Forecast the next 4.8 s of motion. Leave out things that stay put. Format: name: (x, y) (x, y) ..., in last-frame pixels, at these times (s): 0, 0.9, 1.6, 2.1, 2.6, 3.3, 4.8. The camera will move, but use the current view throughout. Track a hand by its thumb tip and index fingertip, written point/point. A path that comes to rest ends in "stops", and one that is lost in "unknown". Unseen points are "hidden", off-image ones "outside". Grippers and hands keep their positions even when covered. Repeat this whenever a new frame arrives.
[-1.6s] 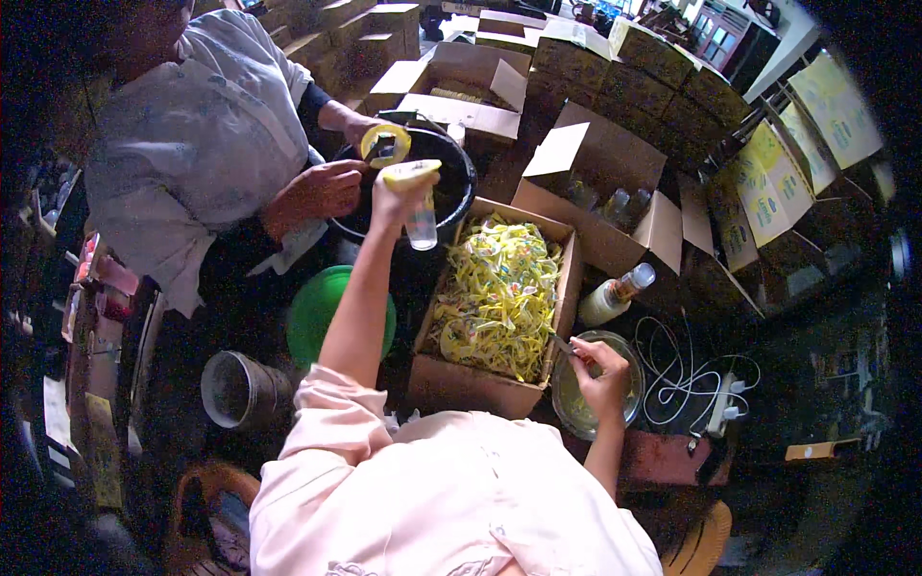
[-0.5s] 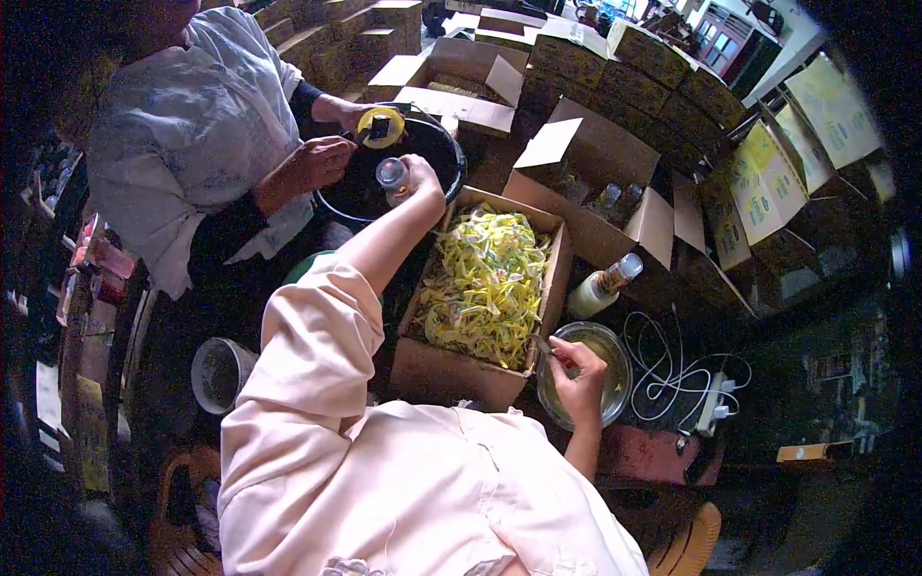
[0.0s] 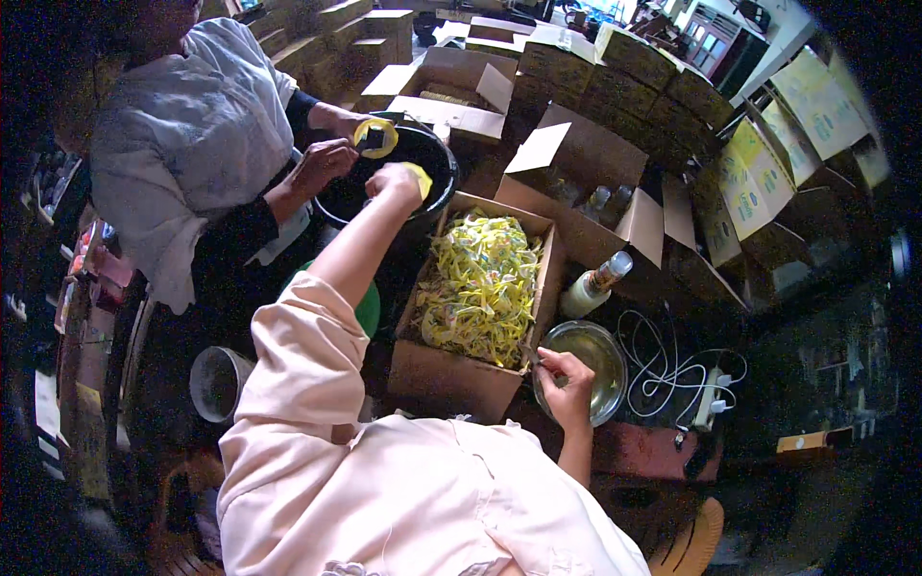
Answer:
clear plastic cup with yellow rim: (412, 184) (408, 189) (401, 209) (402, 208) (428, 204) (418, 142) (415, 157)
small metal blade: (532, 356) (545, 363) (542, 372) (548, 374) (544, 366) (542, 348) (531, 339)
left hand: (408, 194)/(399, 184) (415, 203)/(392, 187) (424, 210)/(402, 197) (420, 207)/(396, 200) (437, 193)/(436, 175) (431, 150)/(430, 147) (418, 166)/(425, 157)
right hand: (541, 368)/(542, 352) (543, 380)/(554, 362) (537, 387)/(548, 369) (544, 386)/(558, 366) (543, 375)/(556, 356) (538, 359)/(548, 341) (529, 348)/(538, 332)

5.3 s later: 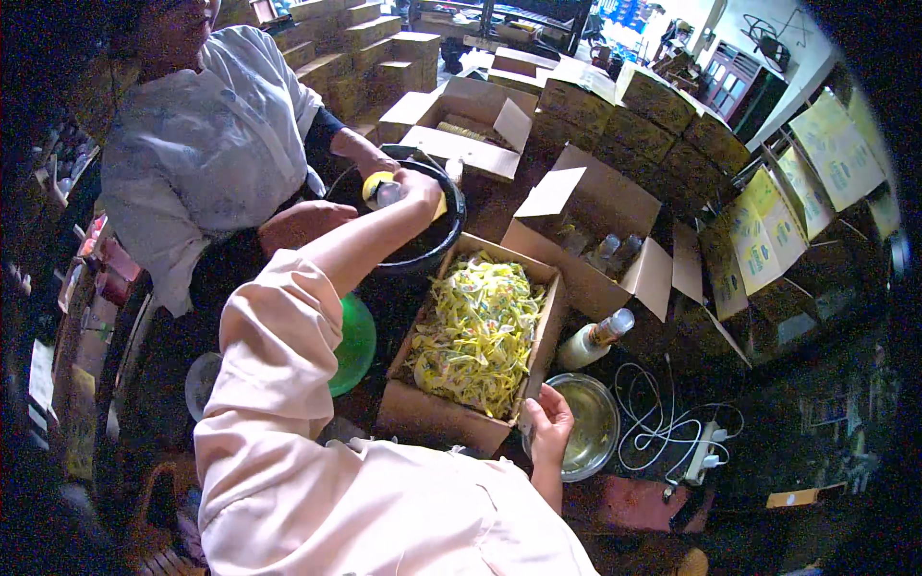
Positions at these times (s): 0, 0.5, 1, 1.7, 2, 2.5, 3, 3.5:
clear plastic cup with yellow rim: (405, 197) (407, 252) (424, 220) (483, 326) (489, 329) (493, 329) (492, 328) (498, 347)
small metal blade: (532, 392) (527, 390) (527, 385) (513, 326) (512, 325) (509, 326) (509, 328) (515, 339)
left hand: (415, 207)/(418, 195) (403, 256)/(399, 255) (440, 217)/(420, 208) (475, 353)/(473, 288) (485, 368)/(484, 295) (489, 352)/(485, 289) (496, 357)/(488, 296) (499, 379)/(496, 305)
right hand: (528, 402)/(540, 386) (523, 401)/(534, 385) (524, 392)/(535, 376) (548, 341)/(544, 327) (540, 350)/(531, 332) (536, 354)/(528, 331) (530, 353)/(524, 333) (538, 346)/(547, 327)

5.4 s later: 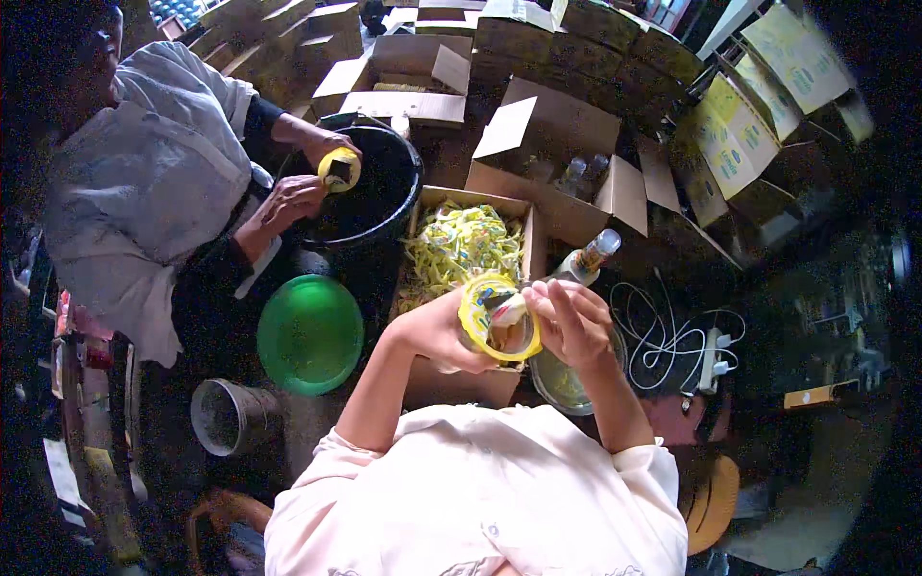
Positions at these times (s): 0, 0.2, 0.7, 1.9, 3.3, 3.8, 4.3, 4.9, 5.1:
clear plastic cup with yellow rim: (494, 320) (495, 327) (492, 296) (497, 303) (499, 327) (460, 299) (453, 273) (467, 281) (471, 284)
small metal blade: (507, 305) (508, 301) (516, 282) (518, 292) (516, 304) (530, 247) (527, 262) (491, 285) (489, 286)
left hand: (492, 368)/(519, 315) (482, 376)/(515, 333) (494, 338)/(488, 251) (491, 351)/(511, 293) (501, 373)/(522, 298) (477, 339)/(480, 285) (465, 308)/(447, 244) (470, 312)/(452, 245) (477, 319)/(459, 251)
right hand: (527, 301)/(547, 273) (528, 297)/(543, 275) (538, 286)/(549, 256) (539, 296)/(539, 271) (535, 300)/(532, 282) (544, 250)/(553, 224) (540, 275)/(530, 250) (525, 299)/(510, 283) (519, 300)/(507, 282)

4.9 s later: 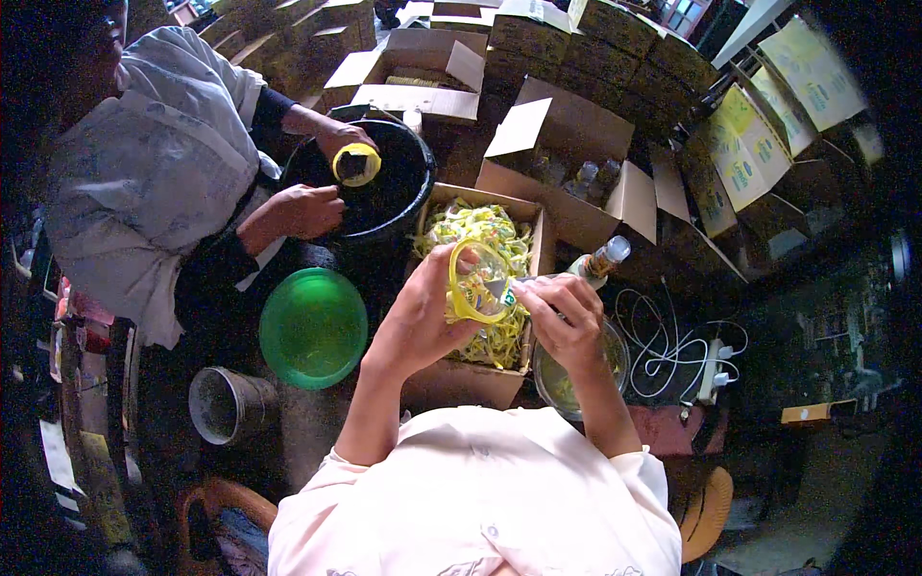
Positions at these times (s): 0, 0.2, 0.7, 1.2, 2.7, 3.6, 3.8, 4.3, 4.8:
clear plastic cup with yellow rim: (475, 284) (480, 287) (500, 298) (466, 275) (487, 291) (488, 294) (496, 302) (475, 297) (464, 272)
small metal blade: (500, 289) (498, 290) (506, 287) hidden (500, 276) (510, 292) (507, 292) (543, 257) (554, 264)
left hand: (477, 315)/(463, 247) (484, 322)/(469, 253) (499, 335)/(489, 265) (478, 315)/(456, 239) (499, 315)/(472, 249) (502, 308)/(467, 252) (509, 317)/(479, 260) (509, 332)/(457, 253) (490, 307)/(440, 235)
right hand: (533, 305)/(519, 288) (527, 306)/(517, 287) (530, 297)/(522, 284) (536, 298)/(510, 256) (527, 288)/(519, 283) (540, 311)/(533, 292) (535, 306)/(528, 292) (536, 268)/(544, 244) (561, 282)/(568, 259)

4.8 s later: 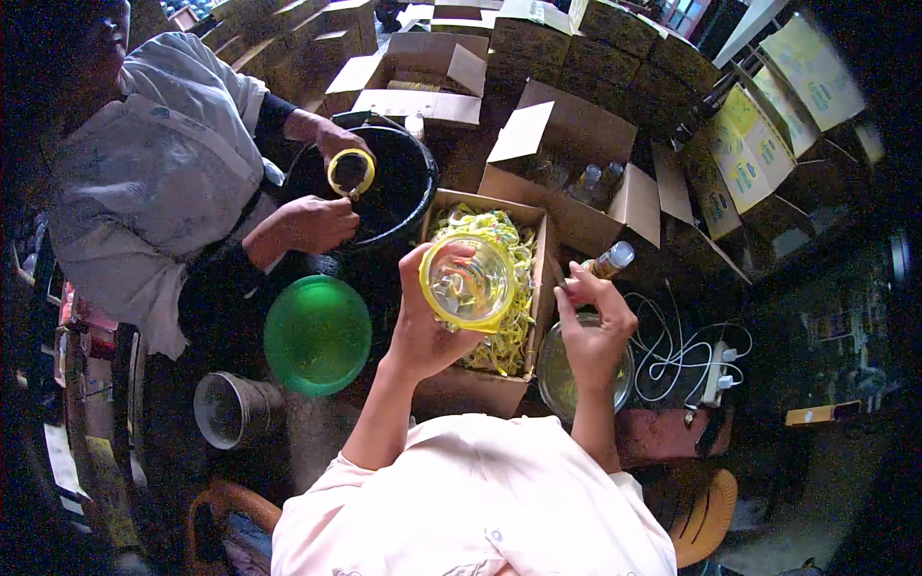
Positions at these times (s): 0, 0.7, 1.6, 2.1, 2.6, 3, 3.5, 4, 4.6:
clear plastic cup with yellow rim: (467, 282) (461, 286) (478, 278) (492, 282) (500, 284) (500, 289) (490, 292) (492, 299) (496, 305)
small metal blade: (558, 272) (537, 286) (527, 286) (540, 270) (545, 271) (546, 276) (537, 280) stops
left hand: (493, 317)/(443, 245) (503, 320)/(423, 238) (506, 311)/(449, 269) (518, 315)/(465, 269) (522, 319)/(476, 264) (517, 323)/(477, 265) (501, 328)/(467, 261) (498, 336)/(470, 264) (512, 350)/(486, 266)
right hand: (565, 290)/(572, 267) (540, 304)/(548, 293) (519, 307)/(532, 297) (535, 295)/(546, 279) (547, 293)/(554, 278) (546, 295)/(552, 285) (539, 297)/(545, 287) stops

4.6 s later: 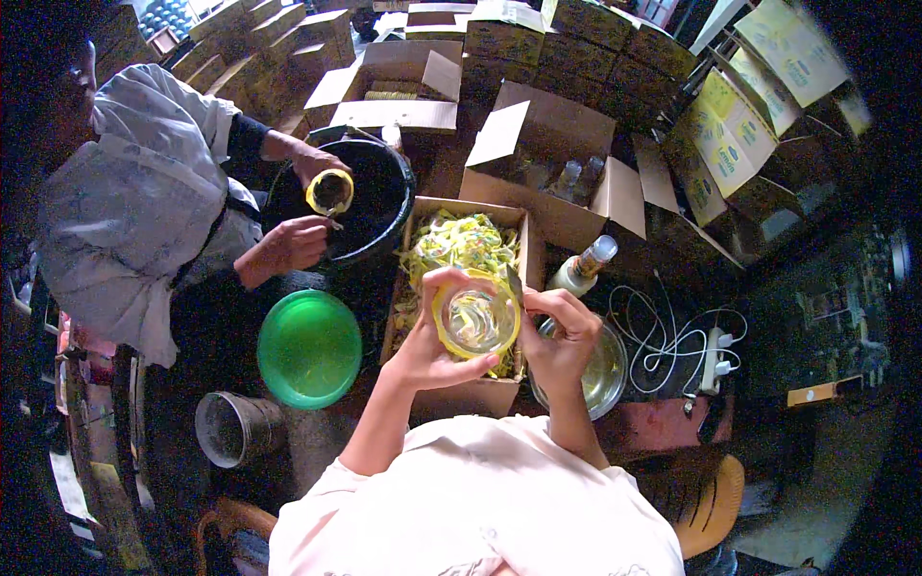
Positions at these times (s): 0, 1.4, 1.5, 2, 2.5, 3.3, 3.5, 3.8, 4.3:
left hand: (495, 357)/(463, 276) (502, 369)/(473, 290) (504, 376)/(482, 292) (490, 354)/(453, 279) (500, 337)/(462, 276) (491, 350)/(475, 285) (491, 354)/(478, 287) stops

